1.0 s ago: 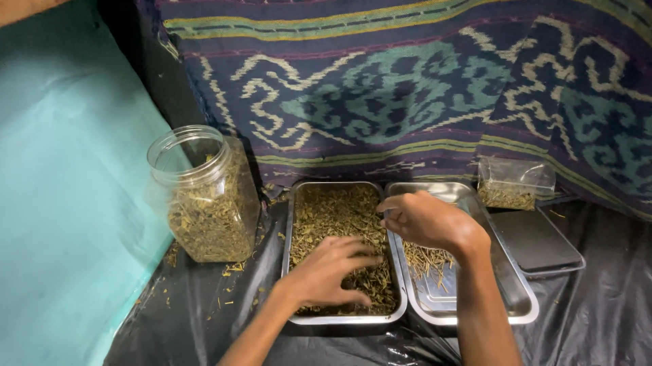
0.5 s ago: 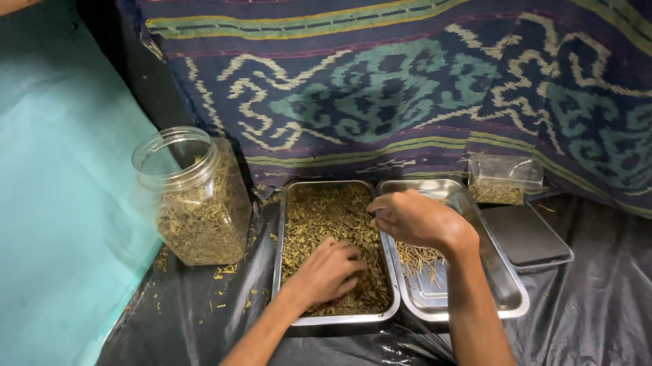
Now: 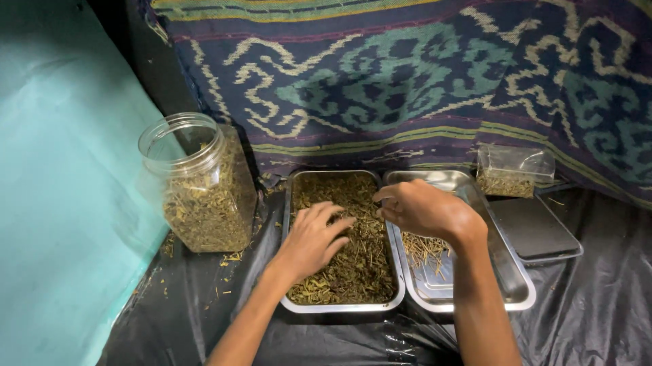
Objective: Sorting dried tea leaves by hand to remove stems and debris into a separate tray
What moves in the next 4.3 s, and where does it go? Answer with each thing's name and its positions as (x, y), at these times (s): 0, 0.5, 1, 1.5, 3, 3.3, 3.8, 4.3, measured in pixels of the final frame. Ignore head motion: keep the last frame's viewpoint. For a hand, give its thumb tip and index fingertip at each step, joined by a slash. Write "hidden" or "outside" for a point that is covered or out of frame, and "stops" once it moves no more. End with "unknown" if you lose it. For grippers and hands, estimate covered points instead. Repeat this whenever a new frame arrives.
handful of dried tea leaves: hidden hidden (362, 255) (329, 217) stops
left hand: (346, 238)/(352, 225) (369, 284)/(382, 255) (352, 255)/(372, 249) (348, 217)/(347, 206) (319, 197)/(344, 196) (320, 200)/(346, 199) (316, 198)/(348, 198) (315, 199)/(348, 198)
right hand: (379, 212)/(372, 198) (381, 211)/(371, 198) (382, 211)/(371, 200) (374, 216)/(358, 201) (401, 208)/(398, 206) (358, 216)/(351, 207) (354, 218)/(352, 211) (358, 211)/(358, 209)

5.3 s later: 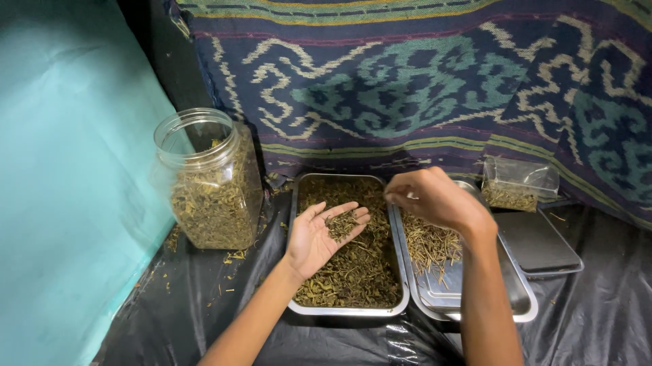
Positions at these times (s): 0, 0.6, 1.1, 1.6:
right hand: (394, 207)/(386, 206) (361, 232)/(362, 222) (355, 226)/(362, 222) (400, 223)/(409, 217)

